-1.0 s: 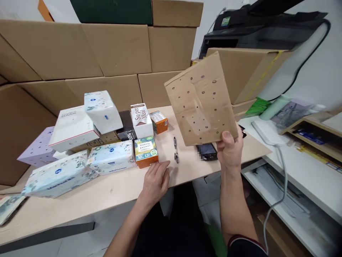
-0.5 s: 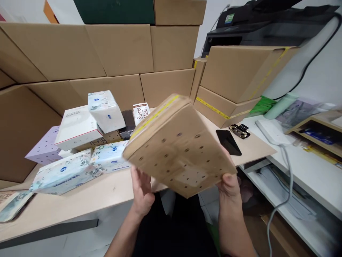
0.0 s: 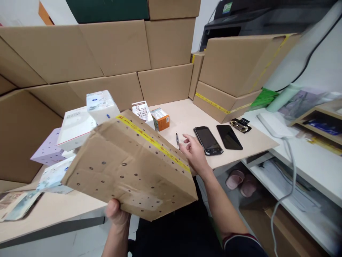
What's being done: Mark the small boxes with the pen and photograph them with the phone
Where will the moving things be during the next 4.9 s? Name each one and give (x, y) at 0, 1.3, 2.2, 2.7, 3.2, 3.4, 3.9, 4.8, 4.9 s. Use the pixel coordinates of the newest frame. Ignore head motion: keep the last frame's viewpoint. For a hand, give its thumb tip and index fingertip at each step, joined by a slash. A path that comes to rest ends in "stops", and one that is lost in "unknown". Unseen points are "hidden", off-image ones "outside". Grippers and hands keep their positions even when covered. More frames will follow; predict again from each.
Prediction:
dotted cardboard box with yellow tape: (131, 168) (171, 177) (173, 159) (184, 178) (175, 170) (175, 170) (173, 169) (170, 167) (169, 166)
black and clear pen: (177, 141) (231, 153) (215, 149) (234, 165) (221, 169) (223, 169) (220, 165) (243, 150) (225, 140)
left hand: (113, 197)/(113, 169) (144, 205)/(128, 190) (152, 192)/(141, 179) (147, 228)/(147, 197) (149, 224)/(136, 187) (159, 219)/(135, 193) (153, 202)/(148, 189) (189, 188)/(188, 172) (188, 185)/(187, 171)
right hand: (180, 145)/(180, 136) (216, 152)/(208, 145) (216, 151)/(204, 151) (228, 166)/(219, 159) (210, 171)/(216, 180) (212, 171)/(212, 172) (216, 170)/(209, 172) (234, 144)/(229, 141) (212, 136)/(202, 139)

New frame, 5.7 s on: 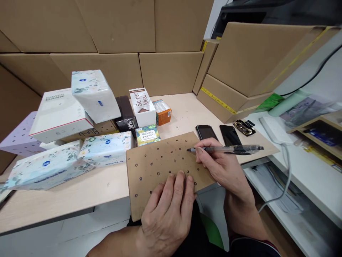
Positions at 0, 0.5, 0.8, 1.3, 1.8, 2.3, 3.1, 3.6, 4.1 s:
black and clear pen: (226, 149) (226, 150) (225, 150) (213, 139) (183, 134) stops
rugged black phone: (206, 133) (206, 133) (206, 133) (206, 133) (206, 133) (211, 141) (246, 170) hidden hidden
left hand: (191, 193)/(191, 177) (192, 192)/(192, 177) (192, 193)/(192, 178) (192, 193)/(192, 178) (191, 193)/(192, 178) (191, 193)/(192, 178) (200, 193)/(189, 168) (195, 192)/(180, 160) (192, 192)/(180, 160)
right hand: (198, 149)/(195, 151) (198, 150)/(195, 152) (198, 151)/(194, 152) (209, 135)/(203, 125) (193, 142)/(186, 140) (204, 150)/(217, 137) (227, 166)/(242, 145) (203, 181)/(221, 157) (202, 185)/(220, 160)

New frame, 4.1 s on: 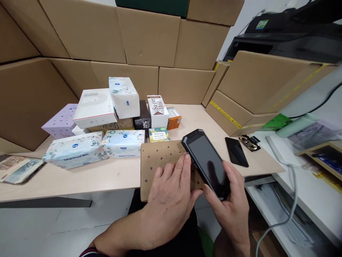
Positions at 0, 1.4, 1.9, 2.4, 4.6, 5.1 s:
dotted cardboard box with yellow tape: (171, 166) (171, 165) (178, 165) (179, 165) (170, 195) (193, 152)
rugged black phone: (207, 163) (207, 165) (230, 154) (215, 154) stops
left hand: (196, 185)/(189, 156) (197, 185)/(187, 156) (197, 185)/(190, 159) (197, 186)/(195, 163) unknown
right hand: (206, 183)/(224, 161) (206, 181)/(222, 160) (224, 168)/(248, 154) (213, 162)/(224, 152) (203, 252)/(244, 198) unknown

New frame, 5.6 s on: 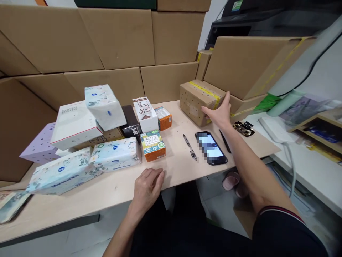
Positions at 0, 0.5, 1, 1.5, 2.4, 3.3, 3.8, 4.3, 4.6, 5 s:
dotted cardboard box with yellow tape: (197, 122) (204, 103) stops
small colorful Bioking box: (153, 146) (153, 146) (152, 143) (167, 149) stops
left hand: (162, 175)/(164, 172) (160, 174)/(162, 176) (156, 171)/(153, 184) (155, 169)/(155, 163) (163, 164)/(158, 155) (161, 165)/(156, 154) stops

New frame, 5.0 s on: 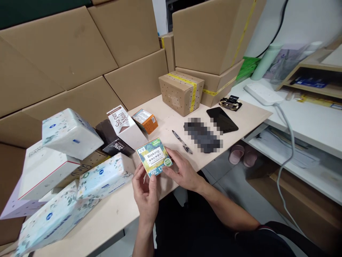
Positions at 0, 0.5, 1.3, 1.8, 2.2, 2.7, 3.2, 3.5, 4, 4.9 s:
black and clear pen: (182, 142) (182, 142) (182, 142) (182, 142) (182, 142) (182, 142) (182, 142) (176, 137) (184, 142) (182, 146)
left hand: (153, 176)/(145, 166) (152, 175)/(143, 166) (162, 174)/(152, 165) (155, 181)/(144, 166) (151, 176)/(144, 165) (156, 177)/(149, 163) (156, 174)/(153, 161) (157, 175)/(154, 163) (159, 175)/(158, 164) (161, 175)/(160, 162)
right hand: (163, 169)/(162, 147) (163, 169)/(162, 148) (168, 161)/(162, 151) (170, 162)/(162, 152) (177, 157)/(168, 153) (172, 160)/(168, 149) (178, 151)/(173, 145) (179, 146)/(176, 143) (186, 144)/(181, 138) (166, 144)/(164, 146)

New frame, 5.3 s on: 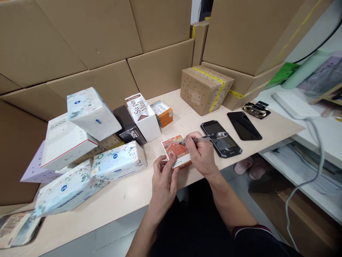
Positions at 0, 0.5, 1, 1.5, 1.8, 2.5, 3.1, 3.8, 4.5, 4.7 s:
black and clear pen: (203, 138) (197, 139) (198, 139) (210, 142) (195, 145) stops
rugged black phone: (221, 139) (221, 139) (221, 139) (221, 139) (221, 139) (219, 138) (212, 140) (185, 154) stops
small colorful Bioking box: (176, 152) (176, 153) (176, 152) (179, 152) (177, 151) (177, 151) (177, 152) (167, 157) stops
left hand: (175, 170)/(176, 157) (175, 170)/(176, 157) (175, 170)/(176, 157) (174, 170)/(175, 158) (173, 168)/(173, 155) (174, 168)/(173, 154) (178, 169)/(171, 154) (173, 174)/(167, 154) stops
right hand: (187, 137)/(186, 144) (184, 137)/(183, 146) (183, 138)/(182, 145) (197, 136)/(192, 131) (200, 145)/(189, 134) (212, 148)/(230, 130) (208, 153)/(225, 133) (186, 170)/(197, 147) stops

